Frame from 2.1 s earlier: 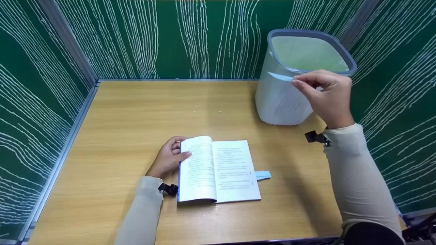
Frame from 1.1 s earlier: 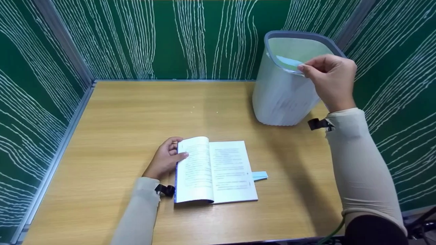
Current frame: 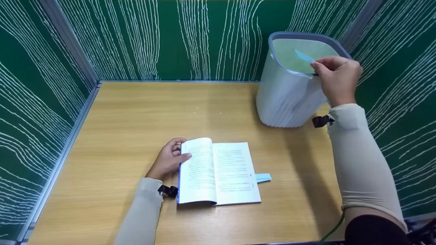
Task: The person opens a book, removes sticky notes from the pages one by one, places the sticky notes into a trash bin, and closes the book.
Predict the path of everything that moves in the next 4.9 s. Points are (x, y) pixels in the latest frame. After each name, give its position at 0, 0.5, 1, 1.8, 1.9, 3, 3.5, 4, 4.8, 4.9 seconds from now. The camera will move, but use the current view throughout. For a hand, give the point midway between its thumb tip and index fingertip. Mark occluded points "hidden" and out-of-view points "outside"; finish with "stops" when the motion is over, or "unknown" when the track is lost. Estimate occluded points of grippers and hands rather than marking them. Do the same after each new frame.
right hand: (323, 60) (321, 62) (321, 61) (324, 61) (325, 62) (311, 92) (273, 144) (268, 171) (261, 169) (260, 166)

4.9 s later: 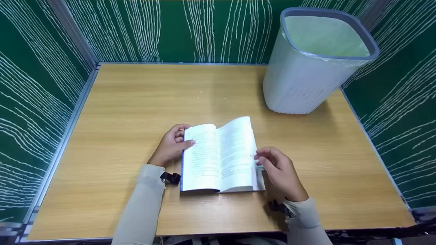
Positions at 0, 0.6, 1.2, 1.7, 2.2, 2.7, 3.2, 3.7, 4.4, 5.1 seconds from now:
yellow-green square sticky note: hidden (238, 165) (238, 165) (238, 165) (238, 164) (237, 162) (236, 162) (235, 158) (239, 149) (250, 138)
right hand: (266, 155) (221, 169) (219, 177) (239, 168) (243, 165) (241, 164) (243, 164) (246, 159) (256, 150) (268, 141)

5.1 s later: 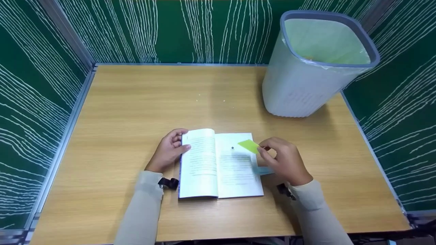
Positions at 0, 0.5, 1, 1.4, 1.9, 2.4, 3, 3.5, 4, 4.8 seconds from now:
yellow-green square sticky note: (250, 146) (260, 131) (268, 116) (279, 95) (291, 79) (298, 67) (306, 54) (310, 47) (317, 39) (316, 42)
right hand: (268, 147) (279, 133) (287, 118) (298, 100) (310, 84) (317, 70) (325, 57) (331, 48) (340, 41) (337, 42)

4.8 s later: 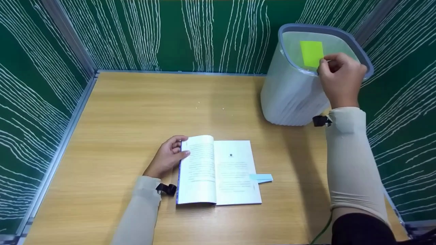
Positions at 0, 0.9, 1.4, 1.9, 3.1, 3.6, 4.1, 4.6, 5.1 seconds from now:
right hand: (332, 55) (328, 56) (330, 58) (310, 81) (263, 169) (263, 176) stops

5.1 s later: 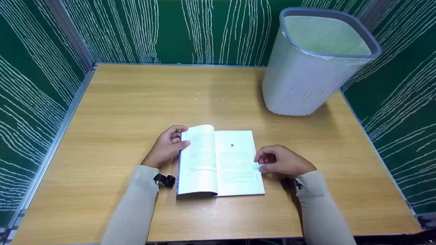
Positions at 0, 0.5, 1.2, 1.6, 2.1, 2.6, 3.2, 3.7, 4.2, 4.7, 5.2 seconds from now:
light blue sticky note strip: (260, 165) (260, 165) (266, 162) (266, 164) (269, 164) (270, 161) (283, 128) (295, 103) (310, 81) (321, 59) (323, 47)
right hand: (266, 165) (268, 163) (271, 151) (273, 157) (275, 165) (276, 161) (289, 129) (299, 104) (314, 80) (327, 58) (329, 46)

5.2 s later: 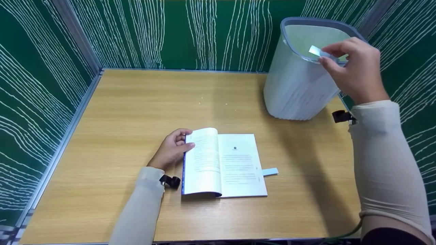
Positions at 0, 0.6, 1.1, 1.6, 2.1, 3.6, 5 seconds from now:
light blue sticky note strip: (323, 54) (320, 45) (319, 47) (319, 45) hidden hidden hidden
right hand: (328, 53) (327, 44) (327, 44) (326, 44) (327, 44) (253, 152) (249, 177)

